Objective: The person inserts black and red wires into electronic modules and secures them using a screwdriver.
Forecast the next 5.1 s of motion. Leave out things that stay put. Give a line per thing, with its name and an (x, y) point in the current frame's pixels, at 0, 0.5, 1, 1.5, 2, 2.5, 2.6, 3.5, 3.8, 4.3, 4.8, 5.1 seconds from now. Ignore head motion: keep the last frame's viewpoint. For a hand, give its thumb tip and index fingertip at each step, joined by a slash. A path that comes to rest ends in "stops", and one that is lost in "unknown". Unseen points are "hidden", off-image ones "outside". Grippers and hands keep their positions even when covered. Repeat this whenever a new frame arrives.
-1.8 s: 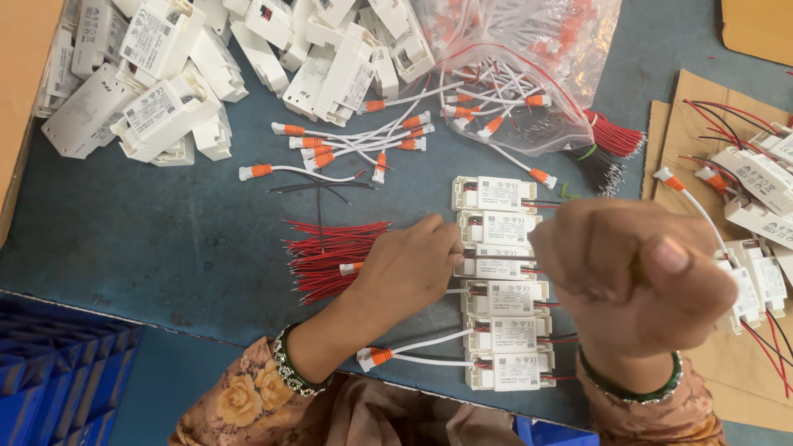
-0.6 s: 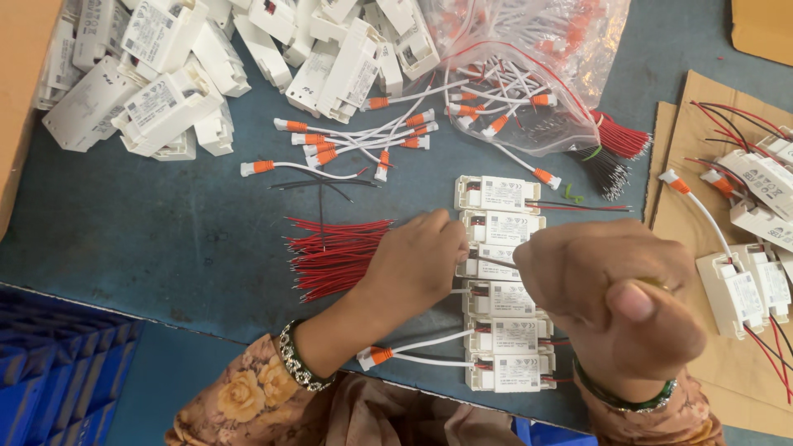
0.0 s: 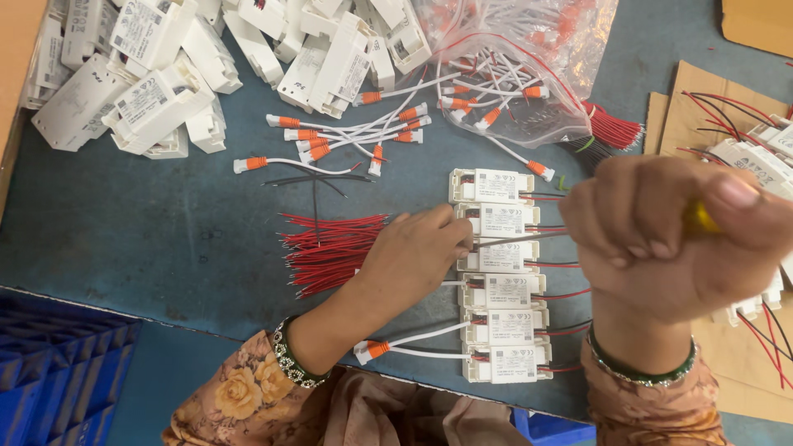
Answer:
yellow-handled screwdriver: (582, 229) (574, 227) (574, 227) (564, 230) (564, 236) (563, 238) (565, 237) (579, 232) (575, 234) (575, 238) (563, 245) (569, 241)
left hand: (465, 253)/(458, 246) (466, 253)/(461, 245) (465, 254)/(458, 251) (469, 259)/(461, 250) (465, 261)/(470, 246) (463, 251)/(463, 255) (463, 251)/(461, 256) (464, 255)/(456, 248) (467, 255)/(458, 247) (465, 254)/(457, 247) (455, 270)/(465, 251) (454, 273)/(469, 255)
right hand: (742, 185)/(685, 255) (713, 169)/(663, 242) (717, 168)/(665, 237) (695, 174)/(651, 239) (655, 172)/(625, 243) (632, 180)/(605, 252) (639, 179)/(608, 248) (695, 161)/(645, 238) (678, 160)/(639, 238) (682, 172)/(638, 241) (651, 200)/(613, 263) (663, 186)/(621, 252)

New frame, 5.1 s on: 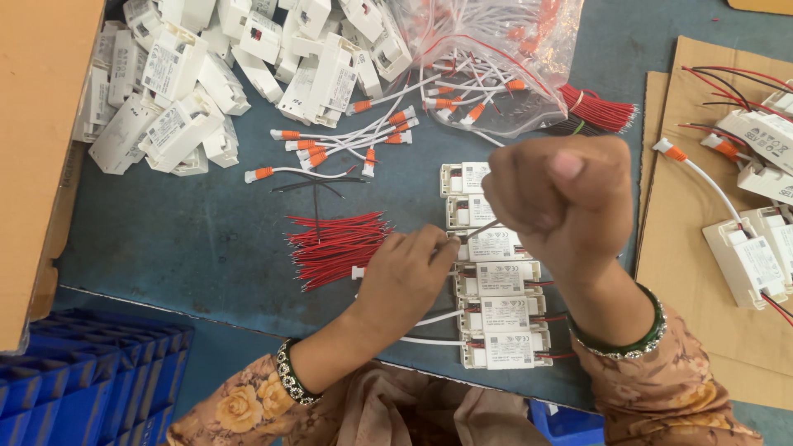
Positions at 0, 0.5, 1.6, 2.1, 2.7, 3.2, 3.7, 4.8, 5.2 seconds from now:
yellow-handled screwdriver: (506, 218) (501, 220) (511, 217) (506, 218) (530, 206) (522, 240) (511, 240) (551, 213) (537, 215)
left hand: (439, 261)/(454, 243) (446, 251)/(445, 247) (432, 258)/(449, 243) (443, 250)/(446, 240) (447, 247)/(447, 235) (443, 242)/(443, 234) (449, 244)/(443, 235) (448, 241)/(436, 236) (448, 241)/(436, 237)
right hand: (574, 155)/(568, 227) (558, 155)/(560, 225) (568, 149)/(569, 219) (559, 156)/(565, 227) (629, 98)/(590, 196) (464, 245)/(463, 230) (468, 248)/(469, 233) (732, 123)/(628, 212) (694, 137)/(612, 217)

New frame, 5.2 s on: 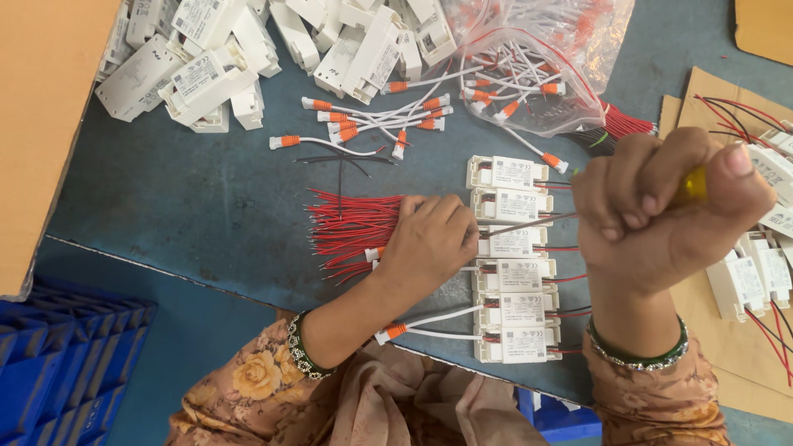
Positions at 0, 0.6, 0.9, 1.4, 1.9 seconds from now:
yellow-handled screwdriver: (587, 212) (581, 216) (580, 217) (563, 225) (570, 233)
right hand: (754, 150)/(661, 218) (727, 169)/(656, 226) (725, 171)/(656, 225) (684, 190)/(630, 240) (658, 212)/(617, 260)

